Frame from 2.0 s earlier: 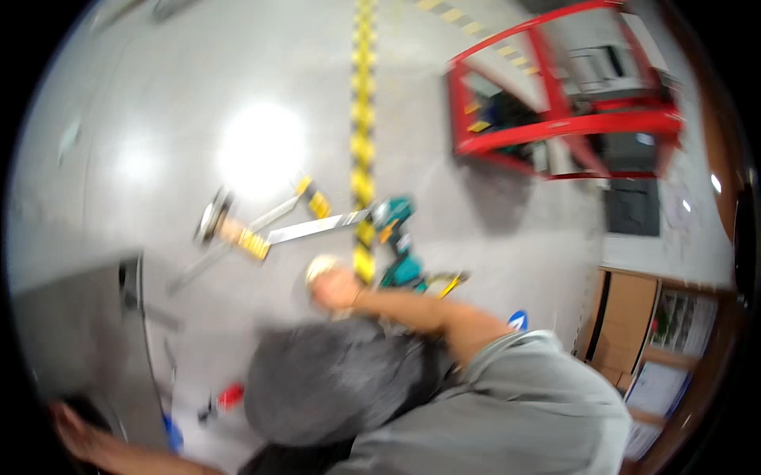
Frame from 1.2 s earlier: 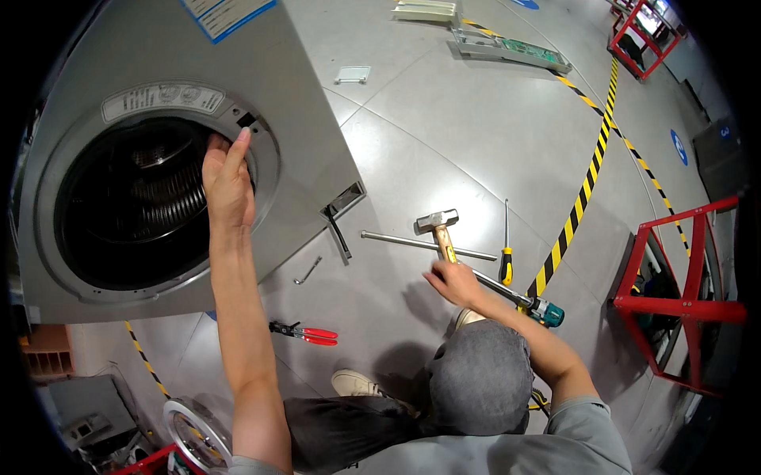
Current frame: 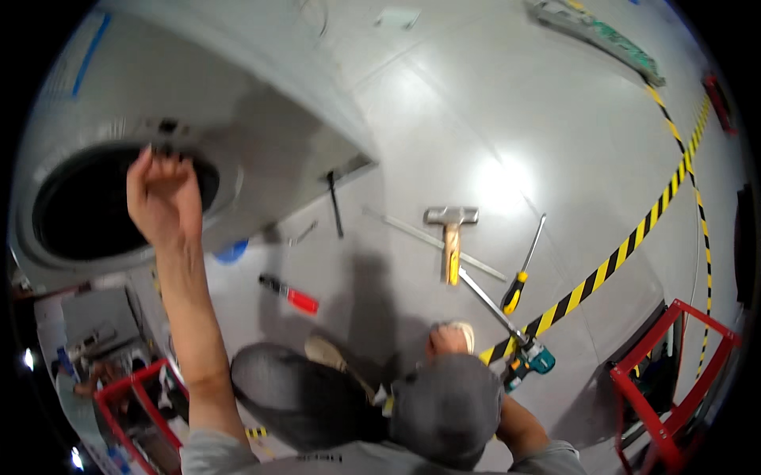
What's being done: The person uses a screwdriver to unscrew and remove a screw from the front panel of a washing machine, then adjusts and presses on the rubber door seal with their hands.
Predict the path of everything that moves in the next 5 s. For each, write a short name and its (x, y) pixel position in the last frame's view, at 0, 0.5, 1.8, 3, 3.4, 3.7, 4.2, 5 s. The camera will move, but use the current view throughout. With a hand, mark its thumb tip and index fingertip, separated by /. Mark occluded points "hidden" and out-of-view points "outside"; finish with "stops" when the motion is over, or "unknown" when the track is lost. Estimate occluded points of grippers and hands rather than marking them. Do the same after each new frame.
left hand: (146, 143)/(154, 158) (147, 145)/(156, 140) (193, 205)/(195, 141) (263, 366)/(263, 377) (264, 361)/(262, 373) (264, 365)/(262, 376) (257, 365)/(249, 378) (199, 285)/(191, 296)
right hand: (434, 339)/(439, 338) (433, 336)/(441, 333) (234, 152)/(225, 95) (312, 278)/(312, 268) (291, 284)/(294, 274) (234, 276)/(228, 267) (240, 291)/(217, 263) (167, 187)/(164, 176)

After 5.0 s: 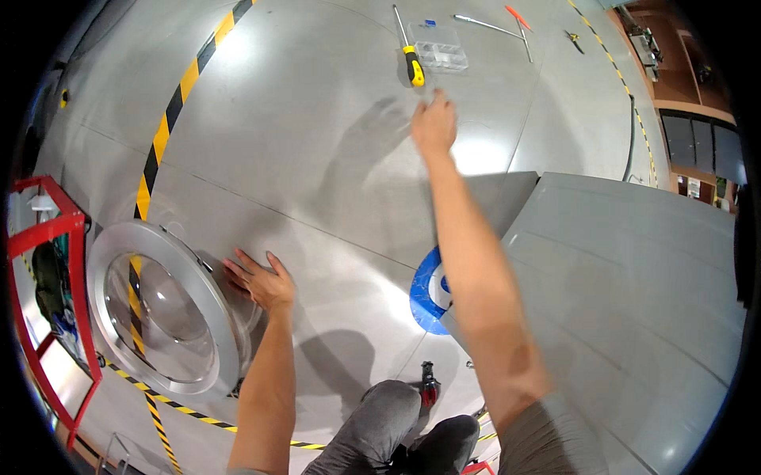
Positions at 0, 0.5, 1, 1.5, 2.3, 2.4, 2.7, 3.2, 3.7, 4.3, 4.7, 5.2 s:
long screwdriver with yellow and black handle: (409, 51) (409, 51) (363, 43) (328, 66) (386, 116) (381, 128) (353, 273) (370, 401) (396, 425) (467, 429) (457, 431) (460, 432)
clear plastic parts box with blue latch: (438, 46) (438, 46) (438, 46) (438, 46) (421, 96) (417, 104) (384, 240) (384, 373) (374, 389) (370, 383) stops
left hand: (269, 255)/(233, 249) (269, 259)/(232, 254) (268, 259)/(232, 254) (268, 261)/(232, 256) (268, 254)/(230, 251) (267, 254)/(229, 252) (268, 247)/(231, 244) (266, 288)/(243, 268) (347, 379)/(347, 376) (350, 368)/(353, 367) (374, 394)/(374, 388) (418, 428)/(424, 417)
right hand: (415, 110)/(432, 94) (419, 85)/(425, 75) (359, 66)/(391, 59) (336, 87)/(334, 94) (410, 125)/(410, 118) (405, 140)/(404, 132) (380, 281)/(379, 276) (390, 392)/(388, 393) (414, 417)/(411, 418) (475, 434)/(477, 431) (456, 442)/(463, 435) (457, 442)/(463, 436)

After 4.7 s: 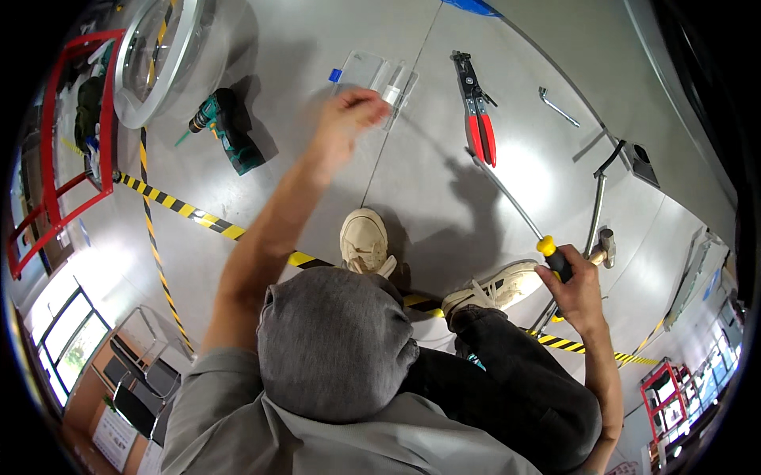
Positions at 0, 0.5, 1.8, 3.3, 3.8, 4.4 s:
long screwdriver with yellow and black handle: (545, 243) (550, 232) (684, 311) (689, 325) (692, 318) (689, 330)
left hand: (378, 102)/(381, 96) (440, 126)/(457, 111) unknown
right hand: (541, 270)/(555, 258) (544, 257)/(557, 246) (671, 325)/(671, 323) (677, 348)/(676, 342) (680, 341)/(679, 335) (677, 351)/(677, 346)

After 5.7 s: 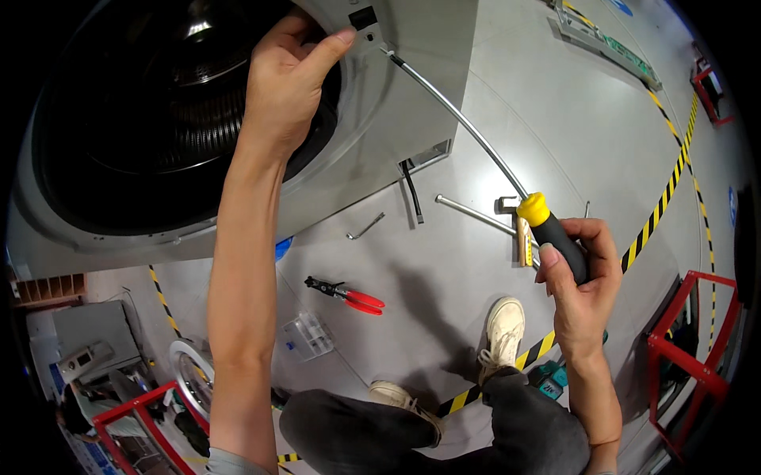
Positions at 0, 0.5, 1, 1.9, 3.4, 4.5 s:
long screwdriver with yellow and black handle: (531, 207) (528, 218) (496, 214) (472, 211) (498, 215) (486, 206)
small metal screw: (384, 51) (392, 38) (390, 44) (379, 38) (386, 32) (379, 35)
right hand: (541, 250)/(560, 230) (532, 265)/(550, 245) (502, 259)/(526, 238) (481, 280)/(518, 246) (499, 290)/(544, 245) (494, 277)/(530, 233)

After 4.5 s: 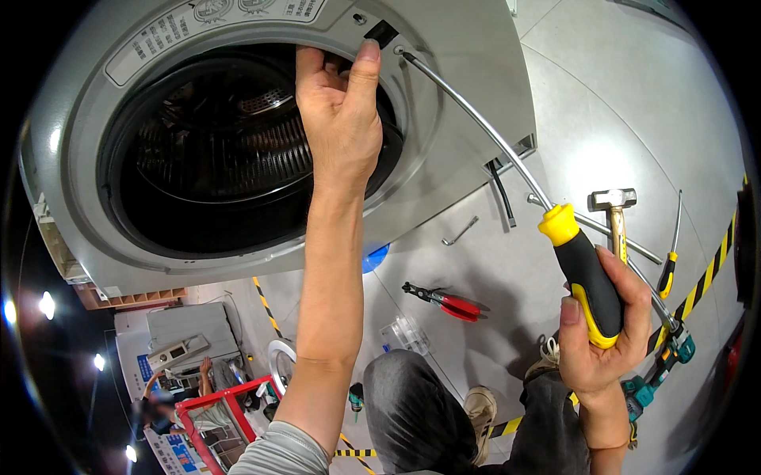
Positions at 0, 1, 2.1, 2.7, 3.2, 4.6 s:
long screwdriver with yellow and black handle: (556, 221) (544, 221) (547, 215) (579, 213) (414, 57) (463, 6)
small metal screw: (400, 51) (398, 52) (402, 49) (399, 50) hidden (390, 20)
left hand: (378, 47)/(348, 25) (375, 47)/(349, 23) (390, 60)/(354, 21) (391, 59)/(357, 26) (390, 63)/(362, 25) (395, 61)/(368, 28)
right hand: (565, 301)/(605, 251) (543, 298)/(591, 256) (562, 298)/(599, 236) (569, 260)/(562, 211) (405, 79)/(422, 44) (399, 28)/(414, 15)

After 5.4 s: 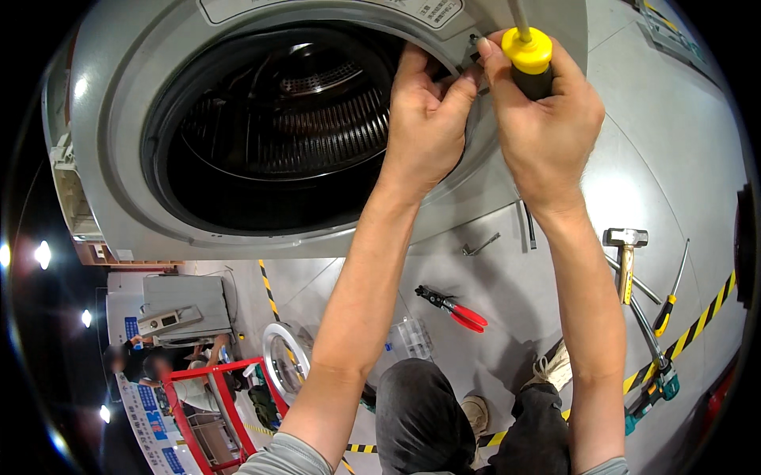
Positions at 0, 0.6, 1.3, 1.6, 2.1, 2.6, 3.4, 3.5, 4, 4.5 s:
long screwdriver with yellow and black handle: (527, 46) (523, 44) (592, 128) (613, 275) (643, 263) (637, 249) (633, 244) (633, 242) (632, 256) (639, 260)
left hand: (478, 76)/(461, 29) (478, 78)/(463, 28) (478, 72)/(467, 33) (495, 60)/(477, 33) (494, 56)/(482, 38) (486, 51)/(481, 41) (487, 51)/(480, 39) (487, 51)/(480, 40) (488, 49)/(484, 46) (493, 48)/(487, 42)
right hand: (485, 47)/(494, 42) (482, 46)/(495, 41) (552, 141)/(579, 119) (606, 310)/(634, 266) (638, 309)/(665, 255) (633, 297)/(657, 245) (635, 296)/(656, 236) (636, 297)/(658, 236) (632, 307)/(655, 251) (634, 317)/(663, 253)

